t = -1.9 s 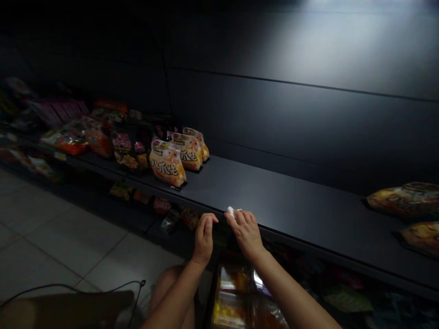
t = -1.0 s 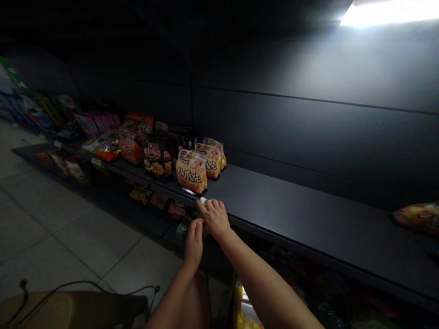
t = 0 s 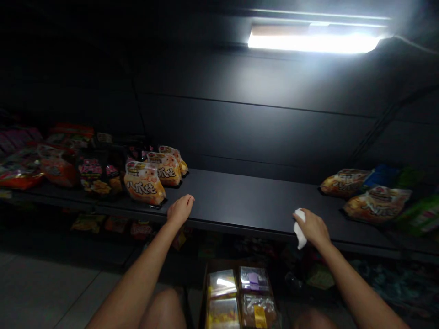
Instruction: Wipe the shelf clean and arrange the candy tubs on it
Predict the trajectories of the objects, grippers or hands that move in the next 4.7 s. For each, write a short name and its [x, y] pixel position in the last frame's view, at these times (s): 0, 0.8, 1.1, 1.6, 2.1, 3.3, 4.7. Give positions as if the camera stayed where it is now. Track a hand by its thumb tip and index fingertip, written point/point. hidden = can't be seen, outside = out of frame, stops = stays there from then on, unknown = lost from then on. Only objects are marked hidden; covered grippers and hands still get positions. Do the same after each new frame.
white wiping cloth: [300, 228] [311, 220] [240, 215] [304, 206] [236, 203] [291, 192] [301, 186]
right hand: [296, 214]/[299, 210] [310, 210]/[314, 207] [237, 210]/[236, 201] [303, 203]/[300, 198] [238, 207]/[232, 200] [291, 195]/[287, 189] [297, 188]/[298, 185]

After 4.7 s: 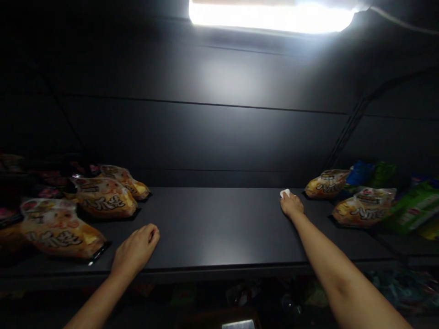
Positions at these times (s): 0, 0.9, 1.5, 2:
white wiping cloth: [285, 194] [200, 223] [192, 191] [157, 226]
right hand: [282, 197]/[282, 192] [211, 234]/[201, 224] [189, 199]/[191, 191] [165, 236]/[156, 228]

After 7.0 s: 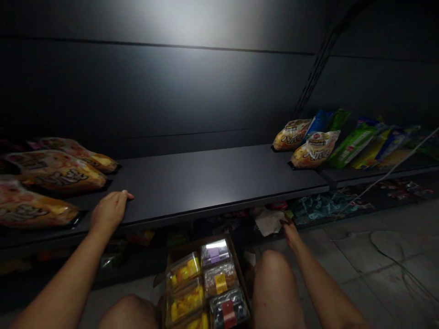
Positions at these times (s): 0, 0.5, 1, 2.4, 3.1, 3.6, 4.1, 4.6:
white wiping cloth: [270, 221] [265, 229] stops
clear tub of yellow candy: [183, 271] [183, 271] [183, 271] [150, 296] [121, 220] [132, 162] [146, 150] [147, 149]
left hand: [127, 194]/[132, 199] [120, 196]/[128, 196] [151, 291]/[153, 275] [104, 318]/[115, 292] [87, 234]/[94, 220] [119, 172]/[117, 161] [141, 156]/[140, 148] [144, 157]/[135, 149]
right hand: [279, 220]/[278, 215] [278, 238]/[279, 230] [202, 281]/[193, 266] [166, 273]/[169, 259] [133, 223]/[136, 204] [141, 174]/[147, 156] [153, 159]/[156, 146] unknown

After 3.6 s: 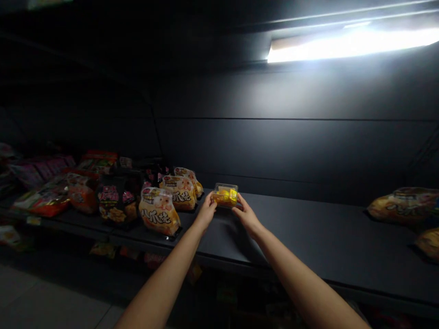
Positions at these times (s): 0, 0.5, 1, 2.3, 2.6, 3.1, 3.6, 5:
clear tub of yellow candy: [226, 196] [232, 186] stops
clear tub of yellow candy: outside outside outside outside outside outside outside [249, 308]
left hand: [217, 202]/[215, 191] [229, 191]/[227, 183] [229, 192]/[222, 183] outside outside outside outside outside/[224, 319]
right hand: [233, 208]/[237, 192] [237, 196]/[239, 184] unknown

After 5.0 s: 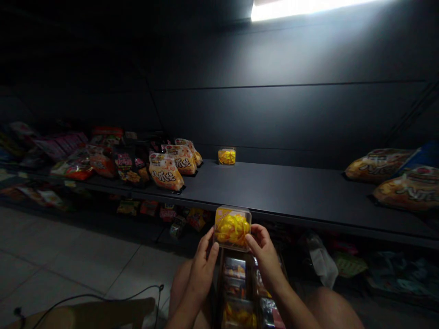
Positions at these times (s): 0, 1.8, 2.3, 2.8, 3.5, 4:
clear tub of yellow candy: [233, 228] [222, 167] stops
clear tub of yellow candy: [239, 315] [239, 315] [239, 315] [239, 315] [235, 302] [240, 273]
left hand: [214, 242]/[213, 228] [218, 172]/[217, 167] [215, 176]/[213, 166] [226, 305]/[232, 271] [226, 290]/[221, 265] [221, 272]/[222, 263]
right hand: [248, 233]/[250, 226] [227, 176]/[227, 166] [232, 178]/[233, 168] [241, 283]/[231, 270] [252, 303]/[248, 267] [260, 279]/[258, 260]

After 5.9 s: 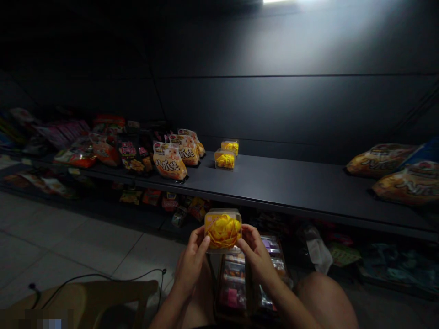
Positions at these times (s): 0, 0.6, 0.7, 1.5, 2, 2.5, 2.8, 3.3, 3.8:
clear tub of yellow candy: [223, 230] [217, 191] [217, 186] [217, 174] stops
clear tub of purple candy: [270, 245] [270, 245] [270, 245] [270, 245] [270, 245] [270, 245] [265, 243] [267, 233] [264, 231]
left hand: [208, 235]/[207, 224] [206, 201]/[204, 192] [207, 195]/[205, 186] [212, 181]/[208, 174] [210, 184]/[204, 172] [243, 252]/[243, 243] [260, 252]/[256, 243] [259, 245]/[254, 225] [253, 231]/[250, 214]
right hand: [240, 238]/[240, 226] [232, 201]/[233, 189] [231, 196]/[232, 184] [223, 187]/[227, 173] [232, 188]/[236, 178] [281, 245]/[278, 236] [284, 258]/[280, 246] [291, 240]/[288, 233] [290, 227]/[285, 220]

